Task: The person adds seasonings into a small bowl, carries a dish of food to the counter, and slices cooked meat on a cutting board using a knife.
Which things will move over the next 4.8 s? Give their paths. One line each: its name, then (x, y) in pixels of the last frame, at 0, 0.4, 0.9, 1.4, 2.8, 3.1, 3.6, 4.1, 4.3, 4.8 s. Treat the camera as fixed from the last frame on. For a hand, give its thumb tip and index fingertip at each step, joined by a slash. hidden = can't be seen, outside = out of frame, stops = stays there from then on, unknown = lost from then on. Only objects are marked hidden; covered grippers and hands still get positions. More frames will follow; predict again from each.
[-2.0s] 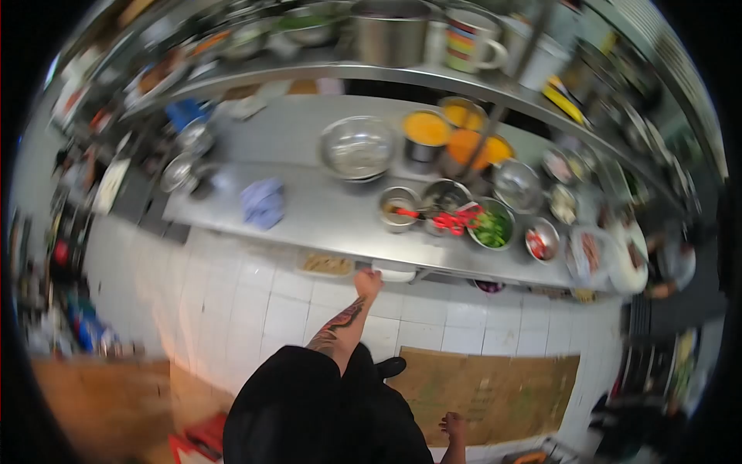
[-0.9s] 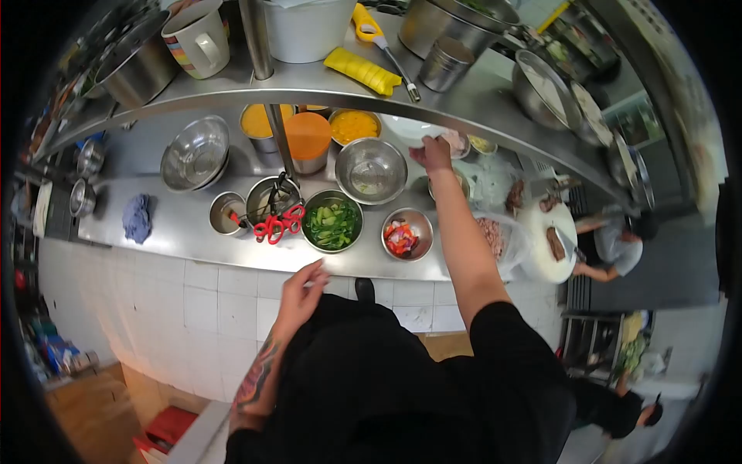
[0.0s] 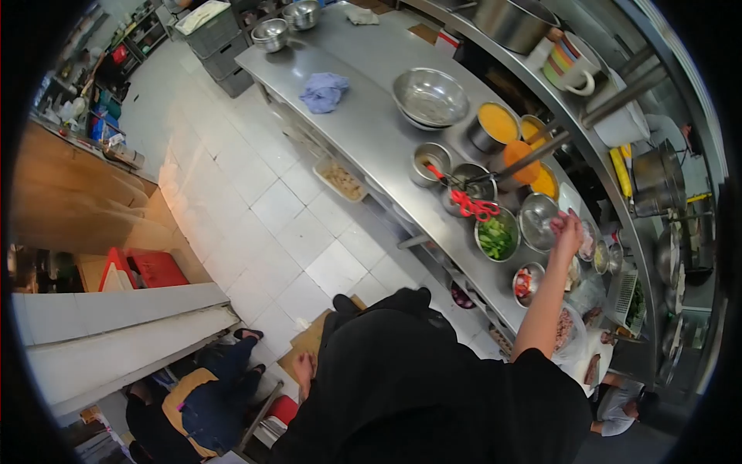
white square plate: (562, 193) (530, 157) hidden hidden hidden hidden hidden hidden hidden hidden
small steel bowl: (270, 32) (270, 32) (269, 30) (262, 19) (245, 15) outside outside outside outside outside
left hand: (304, 348)/(307, 350) (199, 236)/(201, 233) (205, 258)/(208, 264) (176, 89)/(177, 85) (247, 11)/(256, 14) outside outside stops
right hand: (568, 210)/(567, 205) (349, 147)/(349, 150) (283, 30)/(290, 26) (281, 9)/(284, 7) (239, 17)/(255, 23) (256, 0)/outside outside outside outside outside

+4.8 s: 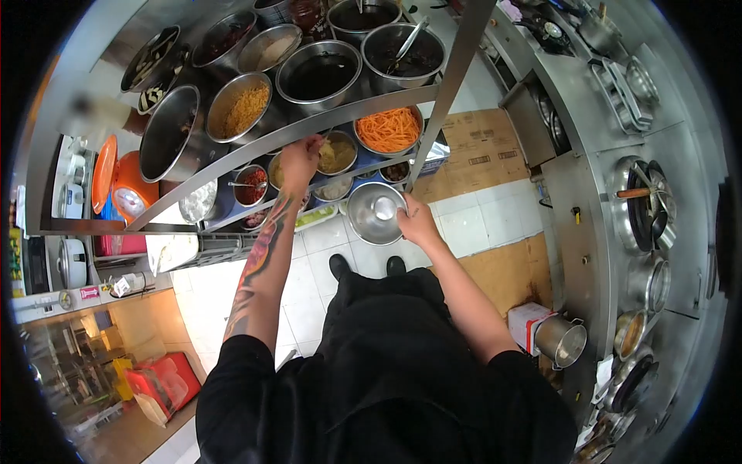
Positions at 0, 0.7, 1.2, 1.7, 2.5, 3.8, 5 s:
small steel bowl: (378, 213) (369, 191) (359, 196) (316, 205) hidden (370, 158) (310, 168)
pinch of shredded ginger: (326, 151) (323, 152) (361, 202) (315, 208) hidden (363, 173) (307, 183)
metal spoon: (406, 48) (406, 48) (406, 48) (404, 48) (405, 41) (441, 146) (343, 89)
left hand: (321, 143)/(320, 140) (319, 142)/(316, 137) (334, 194)/(329, 181) (284, 208)/(298, 188) unknown
right hand: (400, 208)/(397, 197) (388, 192)/(386, 179) (375, 199)/(376, 187) (416, 25)/(406, 18) (427, 27)/(426, 26) (470, 160)/(467, 155) (357, 73)/(360, 87)

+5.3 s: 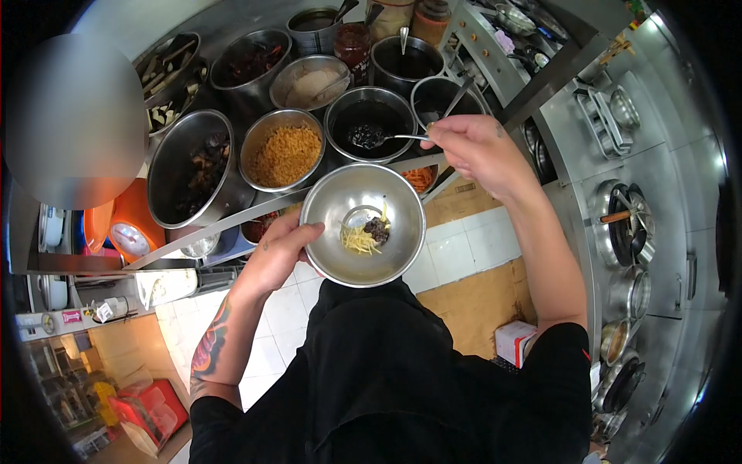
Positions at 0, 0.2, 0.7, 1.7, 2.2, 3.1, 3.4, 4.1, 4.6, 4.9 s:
small steel bowl: (363, 225) (364, 224) (372, 223) (170, 426) (217, 459) outside outside outside outside outside
pinch of shredded ginger: (359, 239) (362, 241) (366, 235) (171, 427) (216, 457) outside outside outside outside outside
metal spoon: (397, 137) (411, 203) (410, 123) hidden hidden hidden hidden hidden hidden hidden
left hand: (318, 220)/(331, 213) (318, 220)/(330, 214) (332, 237)/(343, 215) (177, 438)/(174, 435) (221, 462)/(224, 462) outside outside outside outside outside
right hand: (433, 134)/(429, 148) (460, 191)/(455, 189) (458, 137)/(450, 123) (124, 346)/(124, 350) (160, 455)/(162, 458) outside outside outside outside outside

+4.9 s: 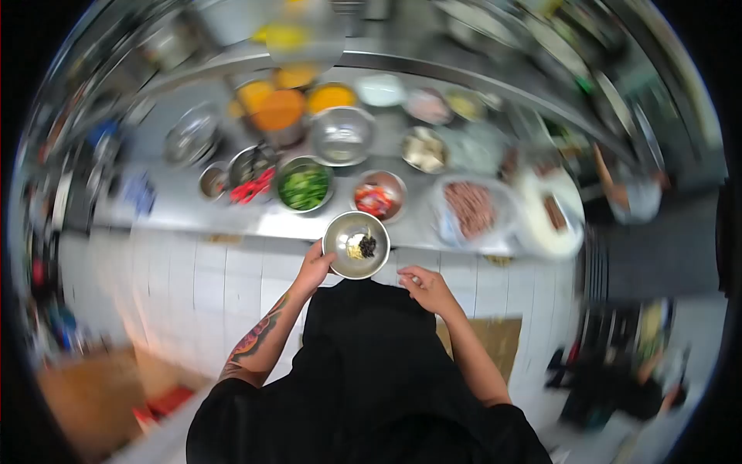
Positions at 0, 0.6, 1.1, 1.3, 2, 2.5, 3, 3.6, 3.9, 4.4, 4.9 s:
small steel bowl: (356, 245) (289, 395) (254, 418) (249, 417) (250, 404) (276, 415) (313, 458) outside outside outside outside
pinch of shredded ginger: (354, 247) (291, 396) (256, 416) (255, 416) (256, 404) (281, 417) (318, 459) outside outside outside outside
white paper tub: hidden hidden hidden hidden hidden hidden (299, 424) outside outside outside outside
left hand: (332, 253)/(335, 237) (297, 406)/(285, 401) (263, 427)/(253, 426) (264, 427)/(257, 426) (265, 416)/(260, 415) (279, 434)/(280, 427) outside outside outside outside outside
right hand: (402, 277)/(399, 272) (279, 308)/(276, 303) unknown

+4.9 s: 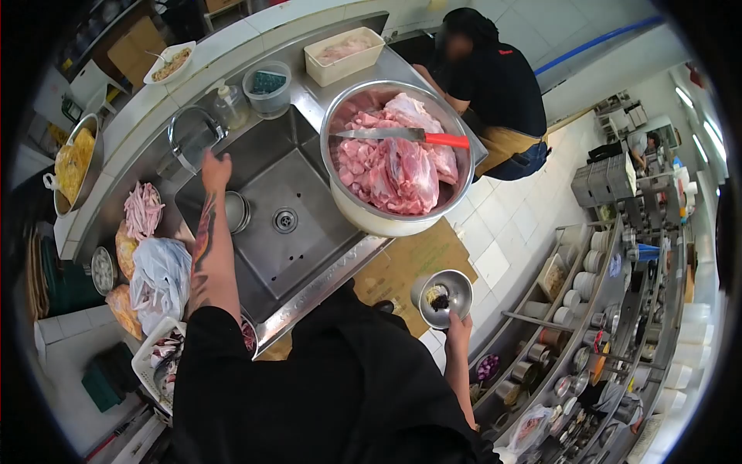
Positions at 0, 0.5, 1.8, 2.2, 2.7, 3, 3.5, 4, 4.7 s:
small steel bowl: (445, 298) (466, 314) (460, 288) (435, 277) (447, 286) (451, 285) (455, 301) stops
pinch of shredded ginger: (432, 296) (453, 311) (447, 284) (420, 275) (434, 283) (437, 283) (442, 298) stops
white paper tub: (422, 293) (443, 308) (436, 285) (408, 274) (421, 280) (424, 282) (430, 294) (431, 303) (432, 302)
left hand: (222, 154)/(211, 145) (195, 157)/(197, 159) (235, 169)/(233, 164) (346, 185)/(356, 197) (342, 183)/(346, 190) (218, 152)/(217, 146) (198, 153)/(191, 151) (213, 159)/(203, 150) (206, 160)/(203, 153)
right hand: (452, 307)/(452, 299) (467, 325)/(470, 319) (464, 300)/(465, 293) (444, 287)/(442, 281) (456, 296)/(455, 288) (458, 295)/(457, 288) (458, 312)/(460, 304) stops

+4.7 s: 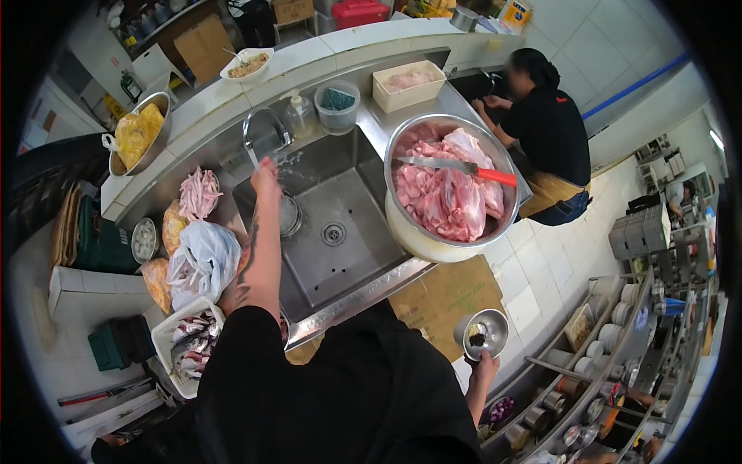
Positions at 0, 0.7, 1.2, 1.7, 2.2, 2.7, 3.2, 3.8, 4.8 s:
small steel bowl: (485, 334) (484, 351) (502, 360) (515, 401) (563, 422) outside (573, 459) stops
pinch of shredded ginger: (474, 332) (472, 348) (489, 354) (499, 392) (550, 413) (555, 462) hidden hidden hidden
white paper tub: (463, 331) (462, 346) (481, 355) hidden hidden hidden (566, 455) stops
left hand: (270, 161)/(268, 154) (307, 157)/(298, 149) (330, 125)/(314, 115) (447, 178)/(440, 169) (566, 245)/(565, 242) (536, 287)/(528, 282) (535, 291)/(526, 288) (543, 297)/(539, 295) (509, 303)/(507, 298)
right hand: (484, 346)/(489, 339) (485, 361)/(490, 355) (503, 372)/(507, 364) (518, 411)/(518, 406) (559, 432)/(559, 430) outside (574, 463)/outside (507, 446)/(501, 449) outside

